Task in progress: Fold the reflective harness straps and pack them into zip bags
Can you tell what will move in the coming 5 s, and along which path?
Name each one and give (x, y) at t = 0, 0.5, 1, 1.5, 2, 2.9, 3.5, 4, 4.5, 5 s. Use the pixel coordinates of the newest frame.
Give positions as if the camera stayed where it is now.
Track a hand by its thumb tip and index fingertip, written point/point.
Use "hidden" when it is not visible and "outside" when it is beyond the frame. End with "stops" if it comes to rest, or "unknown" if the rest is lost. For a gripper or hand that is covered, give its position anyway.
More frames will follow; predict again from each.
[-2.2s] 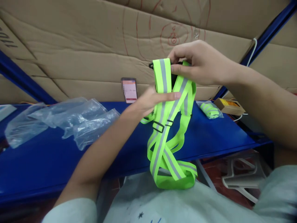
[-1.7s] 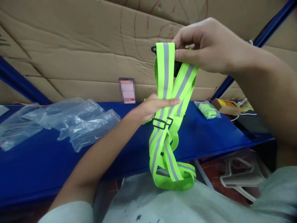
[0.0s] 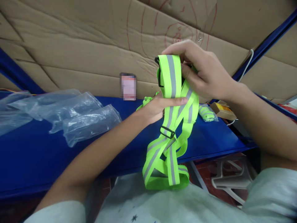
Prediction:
neon green reflective harness: (172, 121) (169, 121) (169, 126) (163, 130) (168, 122) (165, 123) (170, 119) (176, 116) (171, 118) (175, 108)
left hand: (192, 100)/(191, 94) (193, 105)/(191, 104) (197, 113)/(189, 117) (189, 112)/(182, 108) (190, 117)/(191, 108) (183, 111)/(181, 105) (186, 113)/(182, 112) (188, 115)/(187, 106) (186, 114)/(184, 106) (183, 118)/(183, 110)
right hand: (179, 61)/(158, 58) (180, 71)/(169, 72) (179, 86)/(172, 79) (172, 94)/(164, 88) (173, 89)/(177, 94) (170, 99)/(171, 86) (175, 86)/(177, 91) (182, 83)/(180, 86) (170, 108)/(169, 85) (183, 83)/(179, 86)

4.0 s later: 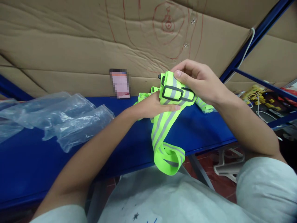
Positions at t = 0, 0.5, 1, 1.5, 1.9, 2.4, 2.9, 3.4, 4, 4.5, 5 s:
neon green reflective harness: (170, 111) (165, 114) (169, 103) (163, 99) (159, 108) (170, 101) (172, 101) (172, 101) (178, 110) (176, 104) (173, 102)
left hand: (183, 109)/(182, 100) (180, 108)/(178, 99) (178, 113)/(178, 104) (172, 108)/(172, 101) (170, 108)/(168, 103) (176, 110)/(175, 102) (175, 111)/(177, 103) (176, 113)/(177, 102) (184, 128)/(183, 124) (188, 114)/(183, 114) (179, 119)/(180, 111)
right hand: (172, 74)/(172, 78) (162, 103)/(159, 78) (173, 73)/(171, 77) (169, 68)/(164, 81) (154, 100)/(157, 72) (163, 93)/(162, 84) (168, 88)/(166, 91) (167, 87)/(168, 88) (176, 93)/(170, 100) (186, 78)/(180, 88) (168, 107)/(169, 88)

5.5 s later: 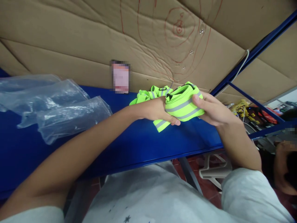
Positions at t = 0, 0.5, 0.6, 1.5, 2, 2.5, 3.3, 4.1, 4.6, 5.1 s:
neon green reflective harness: (183, 103) (174, 98) (173, 98) (174, 91) (165, 100) (168, 99) (162, 107) (160, 118) (155, 124) (153, 124)
clear zip bag: (73, 119) (73, 119) (73, 119) (73, 119) (73, 119) (73, 119) (143, 110) (147, 116) (151, 125) (149, 124)
left hand: (182, 127)/(182, 118) (179, 117)/(177, 109) (179, 118)/(176, 111) (181, 96)/(172, 88) (172, 105)/(168, 98) (168, 100)/(166, 92) (139, 121)/(138, 94) (145, 128)/(148, 101) (151, 136)/(155, 110) (151, 135)/(150, 113)
right hand: (192, 94)/(175, 97) (168, 106)/(171, 83) (166, 107)/(171, 84) (181, 80)/(168, 83) (168, 97)/(166, 97) (167, 101)/(166, 95) (164, 105)/(156, 105) (158, 117)/(155, 115) (151, 125)/(153, 116) (150, 125)/(152, 116)

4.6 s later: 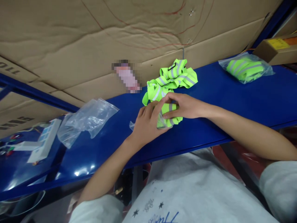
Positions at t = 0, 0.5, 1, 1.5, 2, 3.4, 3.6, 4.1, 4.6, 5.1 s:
neon green reflective harness: (169, 115) (167, 116) (159, 112) (157, 116) (134, 124) (149, 128) (147, 128) (149, 132) (151, 125) (152, 125)
clear zip bag: (159, 121) (159, 119) (156, 117) (156, 118) (144, 122) (147, 124) (145, 122) (144, 125) (149, 119) (148, 120)
left hand: (171, 127)/(164, 99) (171, 125)/(161, 103) (166, 123)/(155, 102) (167, 121)/(157, 103) (166, 129)/(161, 101) (143, 113)/(137, 107) (141, 111)/(139, 106) (138, 115)/(139, 111) (139, 104)/(137, 105) (137, 106)/(137, 105)
right hand: (163, 118)/(164, 106) (162, 118)/(164, 107) (161, 117)/(160, 104) (157, 118)/(160, 114) (155, 136)/(155, 133) (162, 111)/(155, 106) (166, 122)/(162, 117) (168, 110)/(168, 105) (168, 100)/(171, 101) (164, 99)/(171, 100)

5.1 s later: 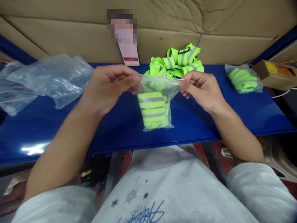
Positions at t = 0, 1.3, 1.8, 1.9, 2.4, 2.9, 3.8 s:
neon green reflective harness: (154, 110) (163, 117) (174, 115) (174, 115) (172, 116) (166, 116) (161, 118)
clear zip bag: (157, 102) (165, 109) (176, 109) (176, 109) (173, 111) (167, 111) (162, 112)
left hand: (144, 81)/(141, 79) (155, 94)/(155, 90) (161, 99)/(166, 96) (162, 99)/(166, 96) (163, 104)/(162, 101) (161, 100)/(168, 97) (154, 93)/(154, 94)
right hand: (176, 83)/(181, 87) (173, 98)/(176, 98) (176, 103)/(180, 103) (176, 104)/(179, 105) (171, 104)/(174, 102) (171, 104)/(171, 100) (176, 97)/(178, 97)

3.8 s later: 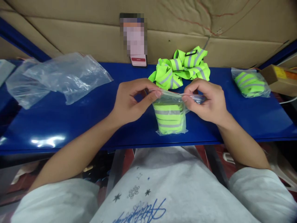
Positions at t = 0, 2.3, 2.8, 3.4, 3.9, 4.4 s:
neon green reflective harness: (169, 118) (200, 116) (247, 89) (247, 84) stops
clear zip bag: (171, 111) (182, 113) (237, 89) (247, 83) stops
neon green reflective harness: (166, 74) (166, 74) (166, 74) (166, 74) (166, 74) (172, 91)
right hand: (183, 98)/(185, 99) (211, 98)/(204, 95) (247, 71)/(244, 77) (223, 86)/(216, 84) (197, 86)/(197, 87) (173, 93)/(177, 80)

